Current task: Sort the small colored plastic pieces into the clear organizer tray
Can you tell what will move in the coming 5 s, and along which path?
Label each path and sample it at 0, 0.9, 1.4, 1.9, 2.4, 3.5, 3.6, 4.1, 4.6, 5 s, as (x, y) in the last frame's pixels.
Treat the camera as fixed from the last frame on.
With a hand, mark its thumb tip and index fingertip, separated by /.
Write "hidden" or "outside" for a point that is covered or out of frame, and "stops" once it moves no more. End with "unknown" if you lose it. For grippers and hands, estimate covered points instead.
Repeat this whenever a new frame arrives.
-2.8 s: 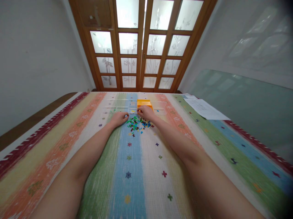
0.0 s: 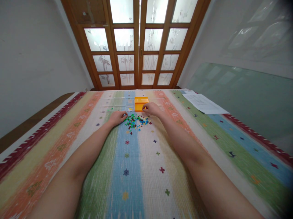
small green plastic piece: hidden hidden hidden hidden (124, 116) (119, 108) (116, 107) (112, 109) stops
small blue plastic piece: hidden hidden (142, 108) (155, 105) (155, 104) hidden hidden (156, 108) stops
left hand: (127, 116)/(127, 117) (127, 116)/(127, 116) (126, 116)/(127, 116) (127, 116)/(127, 116) (124, 119)/(126, 118) (119, 110)/(119, 109) (115, 108)/(115, 107) (109, 108)/(108, 109) (111, 108)/(110, 109) (126, 117)/(126, 117)
right hand: (144, 110)/(143, 110) (138, 120)/(137, 120) (143, 110)/(142, 110) (155, 105)/(156, 105) (155, 104)/(155, 104) (142, 109)/(143, 111) (142, 110)/(143, 111) (141, 111)/(142, 112) (136, 117)/(134, 118) (135, 118)/(133, 118)

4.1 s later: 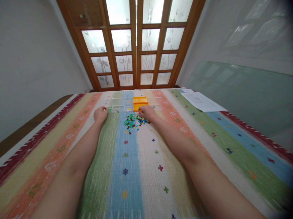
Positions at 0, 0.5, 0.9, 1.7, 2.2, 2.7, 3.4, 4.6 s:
small yellow plastic piece: hidden hidden hidden hidden hidden hidden (130, 118) (131, 107)
left hand: (108, 109)/(107, 110) (109, 109)/(109, 110) (125, 117)/(125, 117) (127, 119)/(127, 120) (123, 113)/(123, 113) (114, 108)/(113, 108) (115, 109)/(115, 109) (123, 113)/(123, 113)
right hand: (139, 111)/(140, 112) (134, 117)/(132, 118) (134, 118)/(132, 118) (132, 119)/(132, 119) (132, 119)/(132, 119) (131, 119)/(131, 120) (132, 122)/(131, 122) (132, 108)/(131, 107)

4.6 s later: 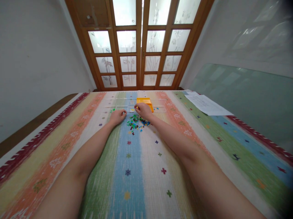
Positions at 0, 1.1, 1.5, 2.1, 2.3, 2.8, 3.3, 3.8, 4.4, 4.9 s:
right hand: (136, 109)/(135, 108) (135, 119)/(133, 120) (141, 117)/(140, 117) (140, 116)/(139, 115) (137, 118)/(137, 116) (137, 117)/(137, 116) (138, 116)/(136, 114) (140, 111)/(140, 111) (148, 108)/(147, 108) (145, 117)/(145, 116)

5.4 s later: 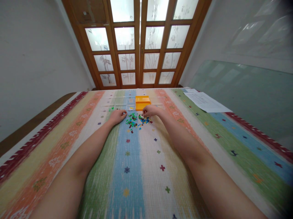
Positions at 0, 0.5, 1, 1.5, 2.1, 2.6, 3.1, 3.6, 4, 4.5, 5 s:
small blue plastic piece: hidden hidden hidden (149, 115) (156, 102) (156, 104) stops
left hand: (127, 114)/(126, 115) (127, 114)/(126, 115) (127, 114)/(126, 115) (127, 114)/(126, 115) (127, 114)/(127, 115) (127, 114)/(127, 115) (127, 114)/(127, 115) (127, 114)/(126, 115) (127, 114)/(127, 114) (126, 115)/(126, 115) (120, 121)/(122, 120)
right hand: (145, 116)/(145, 116) (145, 119)/(142, 119) (150, 118)/(150, 117) (152, 117)/(151, 117) (157, 101)/(157, 101) (151, 103)/(150, 103) (133, 118)/(132, 118) (132, 119)/(132, 118) (132, 119)/(132, 119) (134, 115)/(133, 115) (135, 114)/(135, 114)

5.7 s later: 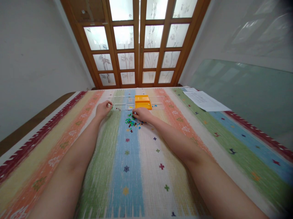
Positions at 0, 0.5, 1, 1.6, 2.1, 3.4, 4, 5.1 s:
left hand: (112, 106)/(112, 106) (109, 106)/(108, 106) (127, 115)/(128, 114) (131, 115)/(130, 115) (126, 109)/(125, 109) (126, 111)/(126, 110) (127, 113)/(128, 112) (128, 114)/(129, 113)

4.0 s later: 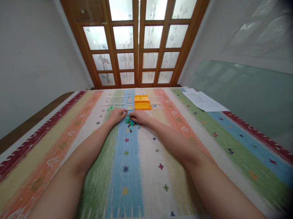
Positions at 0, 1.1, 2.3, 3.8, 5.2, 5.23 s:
right hand: (132, 119)/(131, 119) (134, 110)/(134, 110) (133, 120)/(132, 121) (143, 112)/(143, 112) (141, 113)/(140, 112) (141, 113)/(140, 112)

